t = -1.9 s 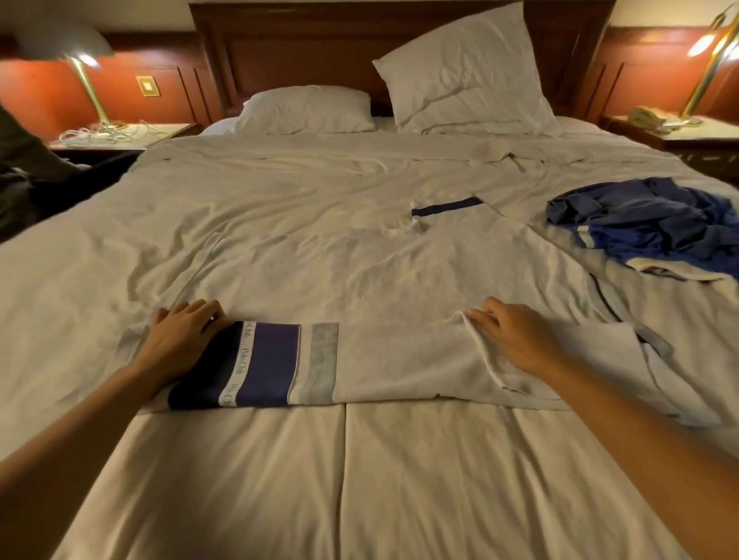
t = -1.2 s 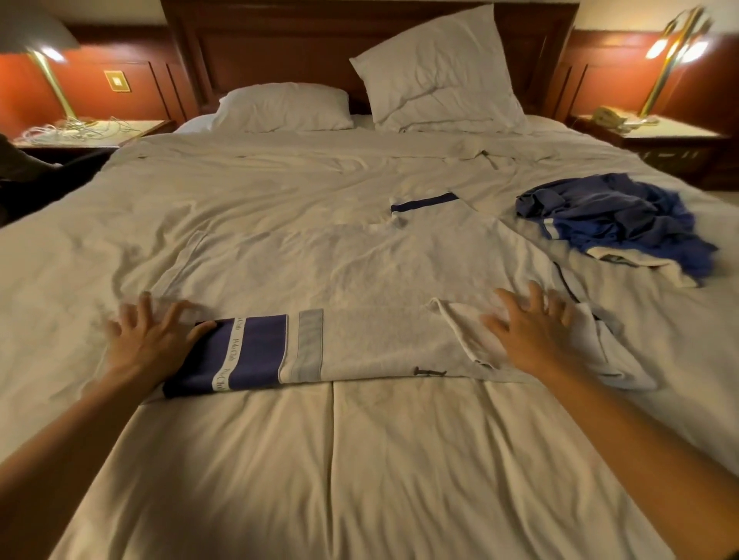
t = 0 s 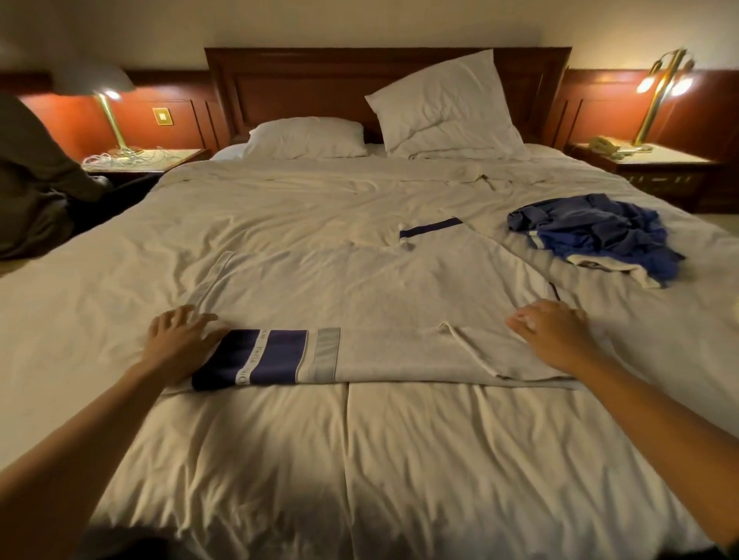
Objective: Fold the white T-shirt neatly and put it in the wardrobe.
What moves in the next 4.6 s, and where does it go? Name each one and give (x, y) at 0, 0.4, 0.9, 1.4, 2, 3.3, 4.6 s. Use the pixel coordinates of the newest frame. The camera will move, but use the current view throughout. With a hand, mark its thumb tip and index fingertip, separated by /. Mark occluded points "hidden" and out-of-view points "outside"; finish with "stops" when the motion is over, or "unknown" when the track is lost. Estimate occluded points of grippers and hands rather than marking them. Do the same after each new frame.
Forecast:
white polo shirt with navy stripes: (379, 314) (376, 313) (376, 313) (375, 313) (376, 315) (376, 319) (381, 330)
left hand: (220, 332)/(222, 318) (227, 324)/(219, 331) (231, 330)/(222, 329) (293, 351)/(286, 327) (325, 321)/(311, 302) (289, 260)/(286, 260) (209, 269)/(197, 279)
right hand: (503, 318)/(517, 320) (475, 318)/(490, 332) (473, 323)/(483, 325) (539, 346)/(529, 317) (417, 312)/(415, 304) (418, 263)/(442, 263) (338, 305)/(349, 283)

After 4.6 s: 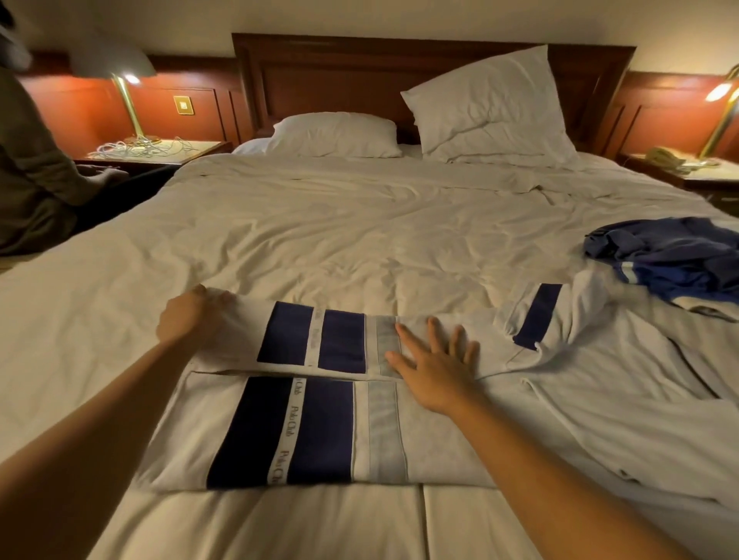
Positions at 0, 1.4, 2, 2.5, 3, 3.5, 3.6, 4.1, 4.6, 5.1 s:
white polo shirt with navy stripes: (445, 387) (456, 382) (477, 383) (469, 382) (467, 381) (454, 384) (454, 383) (465, 384) (458, 384) (461, 389)
left hand: (227, 293)/(211, 304) (547, 294)/(528, 305) (582, 306)/(576, 314) (554, 320)/(533, 338) (556, 347)/(542, 309) (547, 369)/(527, 325) (549, 369)/(528, 326) (549, 358)/(540, 330) (546, 369)/(529, 330) (539, 364)/(528, 328)
right hand: (391, 352)/(402, 320) (570, 273)/(589, 297) (639, 313)/(622, 318) (644, 327)/(636, 309) (637, 328)/(624, 319) (613, 353)/(615, 334) (612, 352)/(617, 335) (627, 349)/(625, 340) (620, 355)/(629, 335) (564, 345)/(574, 320)

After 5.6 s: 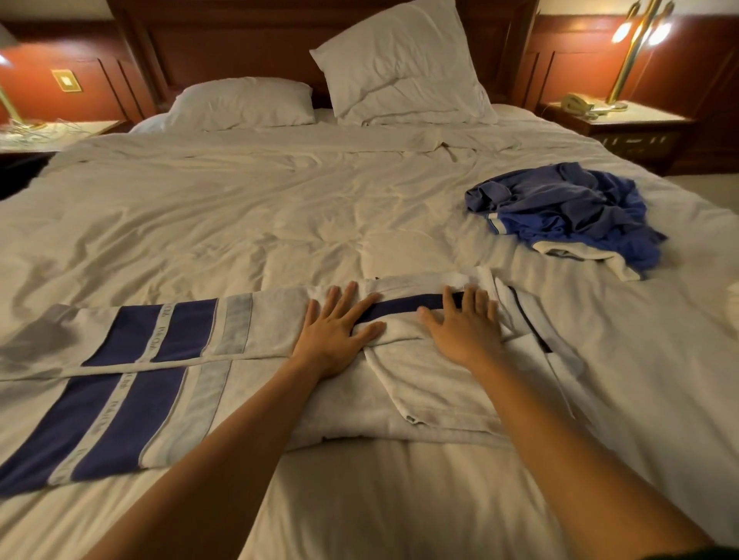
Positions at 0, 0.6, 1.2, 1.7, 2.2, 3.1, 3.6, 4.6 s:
white polo shirt with navy stripes: (312, 358) (293, 355) (293, 359) (290, 361) (277, 364) (383, 360) stops
left hand: (378, 325)/(376, 291) (228, 353)/(235, 319) (107, 333)/(96, 306) (63, 316)/(48, 302) (24, 390)/(42, 346) (261, 363)/(259, 326) (235, 318)/(228, 297) (249, 313)/(248, 293)
right hand: (423, 307)/(449, 284) (390, 336)/(402, 307) (235, 362)/(266, 323) (231, 357)/(259, 316) (252, 360)/(281, 325) (310, 379)/(337, 326) (308, 307)/(335, 280) (323, 345)/(345, 314)

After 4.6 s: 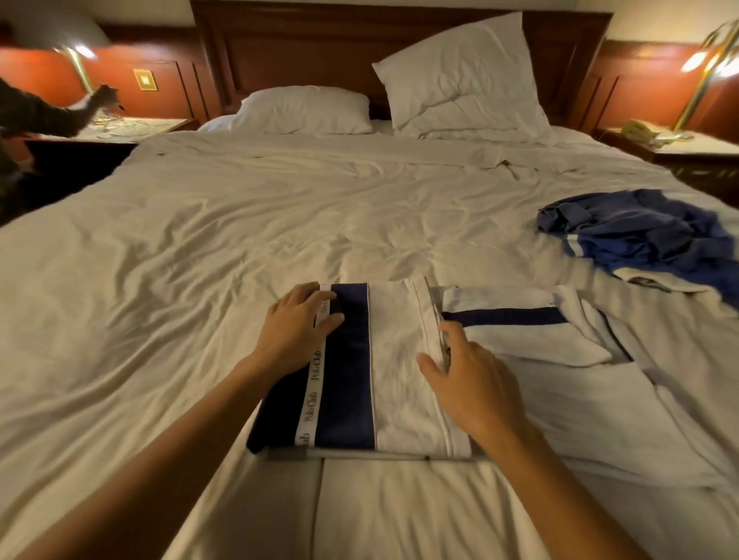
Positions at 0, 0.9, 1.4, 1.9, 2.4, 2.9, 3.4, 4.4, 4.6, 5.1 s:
white polo shirt with navy stripes: (473, 369) (473, 368) (467, 365) (464, 366) (455, 364) (356, 354) (368, 357) stops
left hand: (340, 312)/(335, 292) (352, 359)/(340, 322) (347, 359)/(340, 322) (349, 358)/(342, 322) (300, 300)/(326, 310) (270, 304)/(274, 311) (356, 327)/(323, 291) (357, 331)/(319, 296) (376, 348)/(364, 290) (378, 331)/(339, 275)
right hand: (422, 351)/(440, 322) (390, 356)/(399, 321) (505, 360)/(493, 348) (567, 337)/(596, 332) (563, 271)/(568, 259) (322, 351)/(329, 315) (383, 336)/(398, 306) (394, 339)/(401, 306) (403, 331)/(413, 306) (410, 328)/(418, 306)

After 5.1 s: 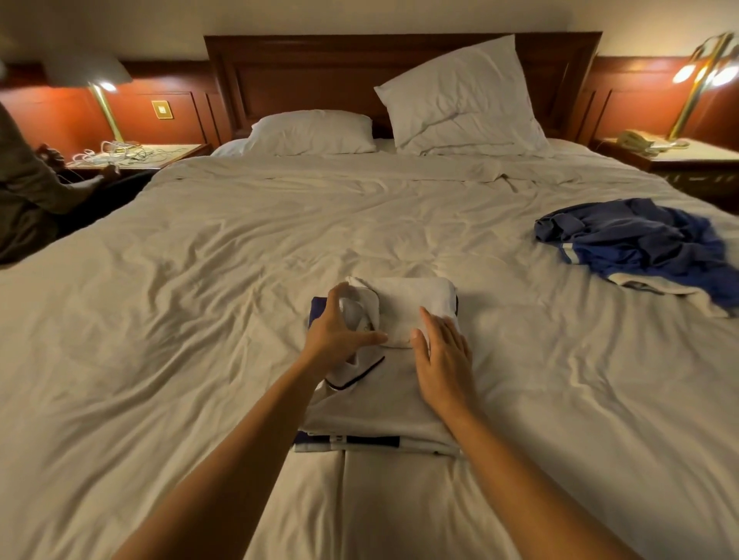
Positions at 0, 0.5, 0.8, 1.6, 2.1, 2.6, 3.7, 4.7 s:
white polo shirt with navy stripes: (381, 360) (381, 360) (375, 362) (365, 356) (395, 381) (396, 387) stops
left hand: (388, 335)/(351, 286) (370, 329)/(363, 301) (355, 354)/(334, 322) (310, 325)/(340, 275) (366, 330)/(340, 294) (296, 384)/(289, 377) (328, 320)/(322, 314) (314, 310)/(305, 325)
right hand: (417, 331)/(424, 312) (406, 324)/(408, 304) (386, 340)/(388, 323) (391, 271)/(410, 266) (474, 385)/(496, 366) (487, 401)/(502, 372) (449, 300)/(467, 321) (448, 298)/(471, 323)

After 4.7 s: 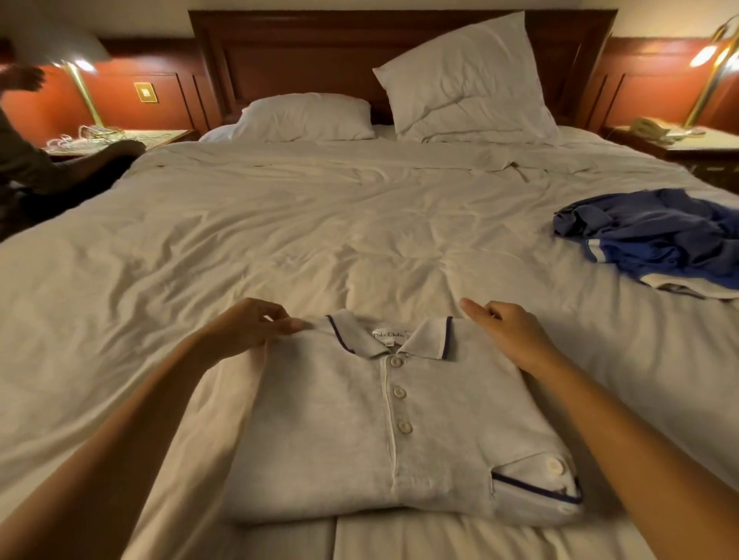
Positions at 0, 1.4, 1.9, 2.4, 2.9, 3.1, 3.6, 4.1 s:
left hand: (303, 320)/(293, 337) (286, 403)/(273, 403) (343, 323)/(319, 304) (324, 326)/(328, 342) (317, 322)/(316, 346) (321, 316)/(315, 343) (329, 342)/(305, 311) (282, 405)/(264, 398)
right hand: (462, 305)/(489, 335) (498, 429)/(512, 429) (426, 330)/(443, 304) (440, 320)/(447, 328) (441, 315)/(444, 332) (442, 318)/(442, 324) (443, 349)/(467, 318) (504, 426)/(521, 412)

